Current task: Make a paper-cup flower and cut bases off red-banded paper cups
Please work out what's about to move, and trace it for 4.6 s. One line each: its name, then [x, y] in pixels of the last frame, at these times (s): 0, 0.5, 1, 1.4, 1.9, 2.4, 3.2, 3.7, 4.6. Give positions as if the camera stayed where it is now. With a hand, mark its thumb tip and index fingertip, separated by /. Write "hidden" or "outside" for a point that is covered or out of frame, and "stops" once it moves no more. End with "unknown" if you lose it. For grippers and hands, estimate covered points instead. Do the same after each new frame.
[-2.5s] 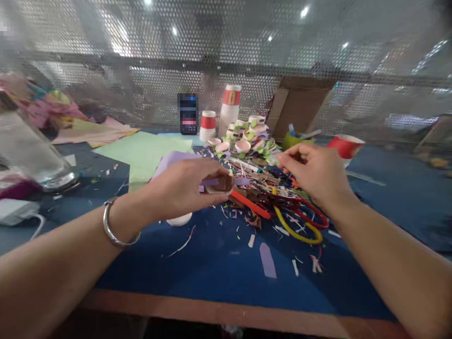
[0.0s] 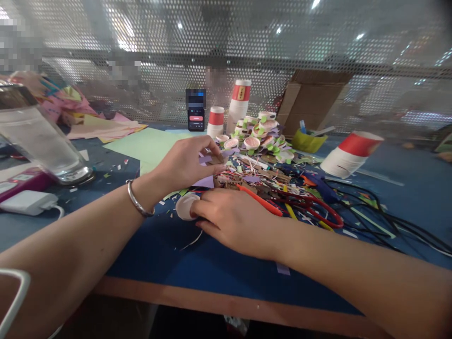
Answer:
white paper cup base: [187, 206] [220, 216] [225, 210] [231, 206] [237, 193] [240, 189] [230, 167] [234, 167] [239, 168]
cup flower with purple petals and cardboard center: [218, 169] [219, 172] [222, 173] [223, 180] [217, 197] stops
left hand: [224, 168]/[219, 157] [226, 172]/[222, 161] [228, 177]/[224, 167] [231, 188]/[229, 177] [218, 210]/[228, 197] [241, 191]/[243, 178] [230, 167]/[230, 154] [232, 173]/[233, 156] [237, 172]/[237, 159]
right hand: [199, 221]/[194, 220] [225, 218]/[233, 219] [234, 207]/[244, 219] [235, 207]/[241, 217] [245, 209]/[244, 215] [244, 207]/[246, 213] [264, 184]/[271, 190] [283, 186]/[286, 191] [286, 190]/[294, 192]

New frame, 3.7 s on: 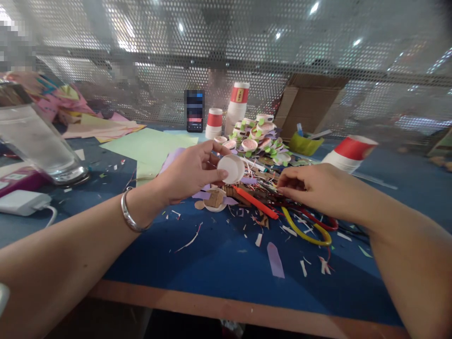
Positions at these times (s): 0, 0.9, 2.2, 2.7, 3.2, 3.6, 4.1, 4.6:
left hand: [229, 175]/[230, 158] [233, 174]/[234, 161] [236, 182]/[236, 156] [238, 186]/[239, 158] [239, 186]/[240, 159] [239, 185]/[239, 160] [230, 186]/[239, 167] [238, 184]/[238, 170]
right hand: [280, 189]/[282, 194] [282, 192]/[290, 195] [268, 170]/[279, 183] [266, 172]/[275, 187] [267, 173]/[275, 188] [268, 175]/[274, 187] [265, 180]/[273, 190] [266, 180]/[275, 188]

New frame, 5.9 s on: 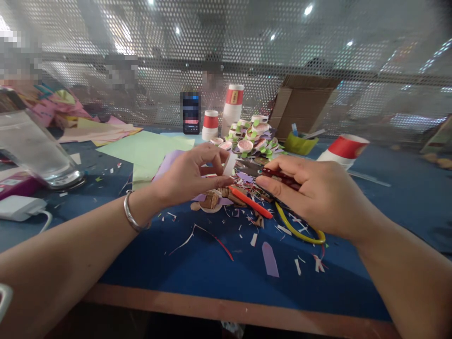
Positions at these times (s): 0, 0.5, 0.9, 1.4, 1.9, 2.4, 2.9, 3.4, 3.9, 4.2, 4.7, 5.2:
white paper cup base: [229, 166] [226, 164] [228, 164] [229, 164] [228, 163] [227, 162] [232, 168] [231, 164] [243, 197] stops
small dark scissors: [264, 172] [263, 173] [260, 175] [260, 176] [259, 177] [264, 176] [265, 174] [272, 164] [266, 172] stops
left hand: [233, 183]/[215, 178] [231, 183]/[214, 181] [237, 184]/[219, 182] [236, 184]/[221, 183] [236, 182]/[221, 184] [234, 182]/[220, 182] [235, 186]/[224, 190] [235, 161]/[235, 159] [250, 175]/[260, 198] [249, 174]/[261, 201] stops
right hand: [258, 179]/[265, 186] [257, 178]/[266, 188] [253, 180]/[259, 192] [254, 181]/[260, 193] [253, 182]/[261, 197] [256, 181]/[268, 195] [257, 180]/[269, 195] [259, 173]/[272, 182] [247, 182]/[255, 187] [249, 184]/[259, 190] [247, 186]/[263, 193] [251, 183]/[259, 189]

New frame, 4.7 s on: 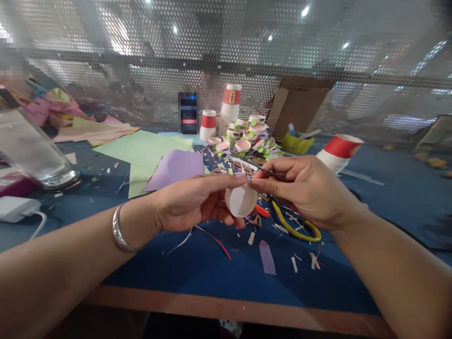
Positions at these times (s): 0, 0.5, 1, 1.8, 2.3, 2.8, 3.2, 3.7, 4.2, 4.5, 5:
white paper cup base: [241, 199] [241, 198] [235, 178] [230, 172] [228, 171] [228, 176] [243, 194] [247, 205] [244, 205] [241, 202] [239, 204]
small dark scissors: [266, 171] [266, 169] [265, 170] [261, 171] [263, 171] [265, 167] [261, 169] [259, 173] [260, 168] stops
left hand: [247, 177]/[255, 198] [249, 175]/[255, 200] [242, 160]/[246, 180] [238, 153]/[238, 172] [236, 149]/[237, 172] [228, 160]/[237, 176] [249, 174]/[252, 194] [255, 201]/[260, 205] [261, 196]/[260, 198] [252, 189]/[249, 196] [254, 193]/[247, 200]
right hand: [244, 185]/[260, 192] [248, 182]/[256, 188] [259, 164]/[259, 181] [251, 175]/[260, 189] [255, 175]/[263, 189] [257, 164]/[263, 181] [242, 179]/[250, 184] [237, 185]/[248, 189] [242, 181]/[251, 188] [240, 183]/[246, 186] [241, 183]/[250, 189]

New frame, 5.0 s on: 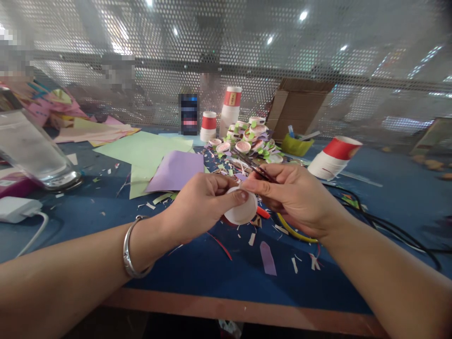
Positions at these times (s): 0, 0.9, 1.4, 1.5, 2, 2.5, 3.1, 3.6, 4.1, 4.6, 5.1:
white paper cup base: [240, 205] [232, 187] [236, 190] [237, 190] [238, 191] [237, 192] [235, 188] [233, 186] [233, 186] [244, 192] [238, 180]
small dark scissors: [258, 169] [252, 173] [253, 175] [254, 175] [257, 175] [257, 175] [256, 174] [266, 161] [265, 167] [263, 173] [265, 169]
left hand: [255, 195]/[248, 201] [245, 171]/[240, 184] [256, 178]/[250, 184] [255, 179]/[253, 184] [254, 181]/[256, 180] [256, 180]/[250, 185] [249, 177]/[243, 188] [250, 179]/[243, 188] [254, 183]/[240, 181] [249, 170]/[246, 184] [245, 186]/[248, 162]
right hand: [243, 184]/[252, 190] [247, 180]/[254, 194] [250, 184]/[256, 197] [249, 183]/[255, 196] [248, 186]/[261, 195] [246, 185]/[260, 195] [247, 184]/[264, 196] [259, 161]/[272, 185] [249, 175]/[256, 188] [249, 182]/[251, 185] [266, 163]/[261, 180]

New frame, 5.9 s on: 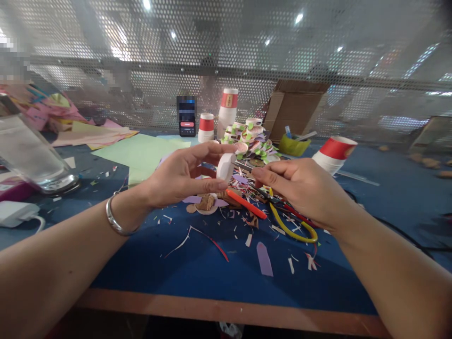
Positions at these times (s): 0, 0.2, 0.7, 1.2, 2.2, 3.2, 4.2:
white paper cup base: [225, 169] [226, 170] [226, 169] [225, 168] [225, 166] [233, 179] [230, 190]
left hand: [231, 188]/[239, 149] [230, 188]/[239, 149] [227, 193]/[241, 149] [227, 191]/[237, 150] [228, 192]/[236, 149] [239, 198]/[237, 163] [247, 190]/[238, 178]
right hand: [247, 172]/[269, 194] [248, 170]/[267, 193] [249, 169]/[267, 191] [250, 168]/[273, 192] [247, 174]/[270, 195] [243, 176]/[248, 179] [243, 186]/[252, 189]

